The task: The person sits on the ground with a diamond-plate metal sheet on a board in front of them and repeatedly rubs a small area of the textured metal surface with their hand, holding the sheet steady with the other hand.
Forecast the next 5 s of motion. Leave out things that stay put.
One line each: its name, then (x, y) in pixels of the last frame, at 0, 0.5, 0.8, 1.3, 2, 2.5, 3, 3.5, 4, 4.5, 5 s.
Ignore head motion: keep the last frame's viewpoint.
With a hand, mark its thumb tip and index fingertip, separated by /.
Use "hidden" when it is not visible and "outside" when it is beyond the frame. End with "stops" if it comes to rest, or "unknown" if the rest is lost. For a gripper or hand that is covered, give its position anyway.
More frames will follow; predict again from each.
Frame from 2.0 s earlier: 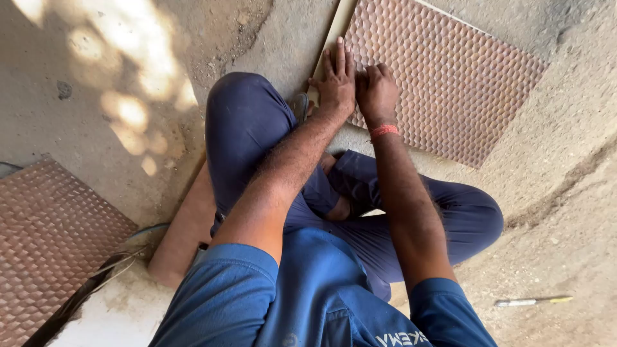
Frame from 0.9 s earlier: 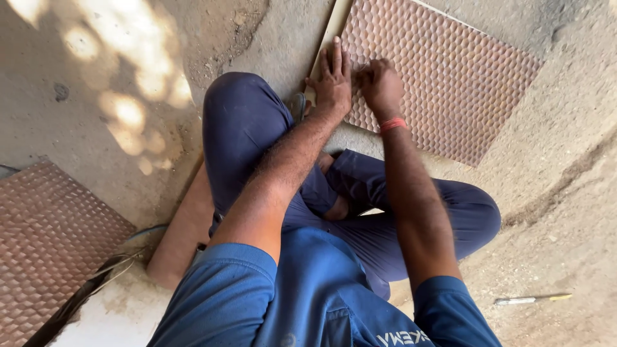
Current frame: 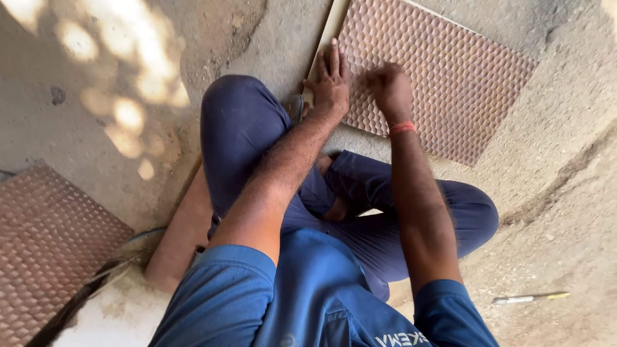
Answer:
left hand: (340, 93)/(342, 50) (340, 94)/(342, 50) (338, 91)/(342, 51) (341, 95)/(340, 50) (333, 93)/(342, 54) (340, 95)/(342, 50) (340, 95)/(342, 53) (341, 97)/(343, 52) (340, 94)/(354, 57) (341, 97)/(343, 54) (336, 96)/(358, 76)
right hand: (371, 75)/(372, 76) (358, 67)/(362, 68) (367, 65)/(367, 70) (367, 78)/(362, 77) (370, 70)/(366, 73) (367, 76)/(361, 78) (358, 70)/(361, 72) (357, 67)/(365, 69) (361, 66)/(365, 67) (387, 101)/(389, 103) (377, 141)/(376, 134)

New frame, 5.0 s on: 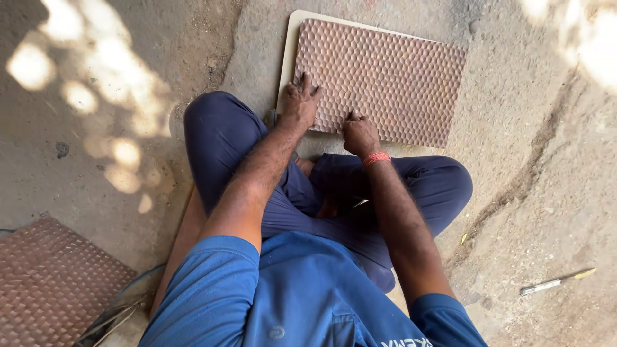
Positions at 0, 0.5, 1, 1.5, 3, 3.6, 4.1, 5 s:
left hand: (306, 108)/(321, 87) (314, 130)/(315, 92) (302, 96)/(309, 63) (305, 104)/(311, 68) (302, 101)/(309, 69) (295, 103)/(310, 71) (304, 99)/(308, 67) (310, 96)/(308, 67)
right hand: (350, 138)/(347, 132) (343, 137)/(345, 136) (346, 110)/(349, 111) (316, 88)/(320, 87) (318, 93)/(318, 90) (317, 87)/(321, 88) stops

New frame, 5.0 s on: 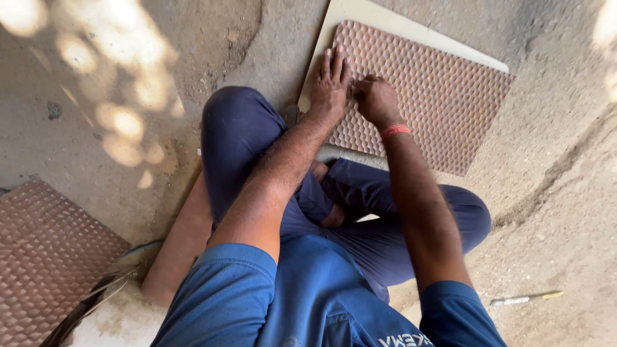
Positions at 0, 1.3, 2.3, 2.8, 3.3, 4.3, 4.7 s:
left hand: (341, 91)/(346, 58) (323, 89)/(344, 56) (324, 90)/(343, 53) (325, 90)/(342, 55) (324, 87)/(341, 55) (335, 92)/(341, 58) (325, 91)/(343, 55)
right hand: (357, 88)/(358, 87) (359, 83)/(359, 87) (351, 75)/(353, 78) (347, 74)/(351, 79) (353, 73)/(356, 76) (352, 88)/(351, 85) (350, 75)/(353, 77)

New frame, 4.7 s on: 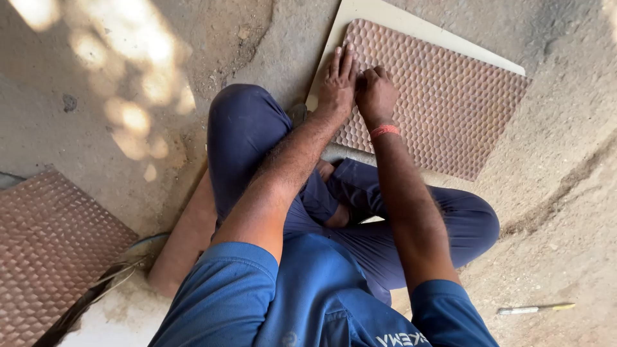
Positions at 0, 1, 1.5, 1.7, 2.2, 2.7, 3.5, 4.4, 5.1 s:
copper-brown textured sheet: (424, 97) (421, 101) (421, 111) (417, 114) (416, 112) (418, 108) (422, 109) (421, 101) (417, 104)
left hand: (335, 91)/(354, 55) (348, 80)/(355, 54) (342, 110)/(357, 90) (343, 128)/(355, 90) (352, 117)/(358, 78) (349, 110)/(354, 68) (350, 110)/(351, 64) (363, 95)/(368, 57) (362, 107)/(367, 66)
right hand: (361, 76)/(364, 78) (382, 124)/(385, 117) (366, 153)/(367, 147) (370, 149)/(370, 144) (385, 128)/(388, 128) (379, 100)/(386, 108) (368, 90)/(363, 90) (375, 82)/(379, 78) (367, 85)/(374, 79)

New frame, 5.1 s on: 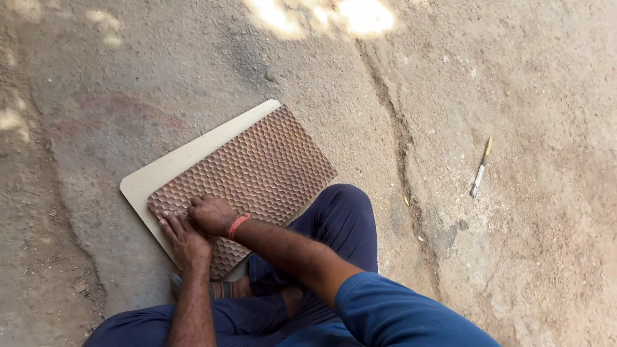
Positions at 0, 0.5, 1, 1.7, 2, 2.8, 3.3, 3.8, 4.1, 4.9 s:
copper-brown textured sheet: (241, 187) (244, 188) (245, 185) (243, 184) (297, 149) (256, 167) (254, 170) stops
left hand: (213, 229)/(183, 209) (216, 228)/(186, 209) (223, 232)/(191, 207) (231, 220)/(197, 202) (221, 163)/(211, 158) (212, 210)/(191, 197) (211, 209)/(190, 200) (207, 218)/(189, 201) (207, 218)/(190, 201) (212, 210)/(187, 201)
right hand: (191, 221)/(193, 212) (195, 220)/(195, 212) (201, 221)/(199, 214) (199, 216)/(200, 210) (244, 162)/(247, 159) (208, 200)/(211, 197) (207, 202)/(207, 199) (209, 197)/(211, 198) (210, 201)/(208, 203) (207, 202)/(209, 200)

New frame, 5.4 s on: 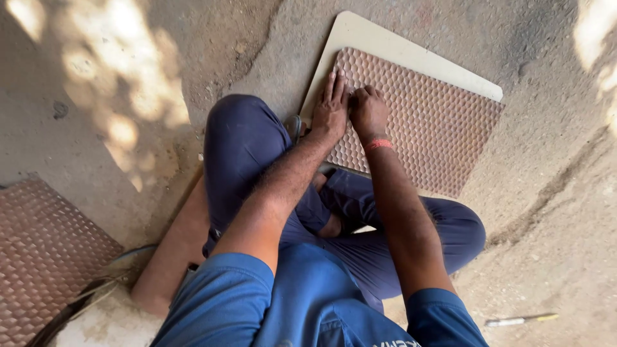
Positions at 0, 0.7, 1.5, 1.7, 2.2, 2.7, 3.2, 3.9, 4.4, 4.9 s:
left hand: (340, 105)/(345, 82) (347, 104)/(345, 80) (344, 106)/(344, 78) (344, 126)/(348, 81) (341, 125)/(352, 102) (338, 130)/(351, 73) (341, 106)/(351, 74) (348, 99)/(356, 72) stops
right hand: (352, 96)/(356, 97) (353, 102)/(353, 98) (365, 112)/(365, 110) (387, 132)/(387, 130) (386, 146)/(385, 142) (379, 118)/(381, 120) (356, 94)/(359, 93) (362, 95)/(362, 94) (358, 92)/(362, 95) (364, 92)/(364, 94)

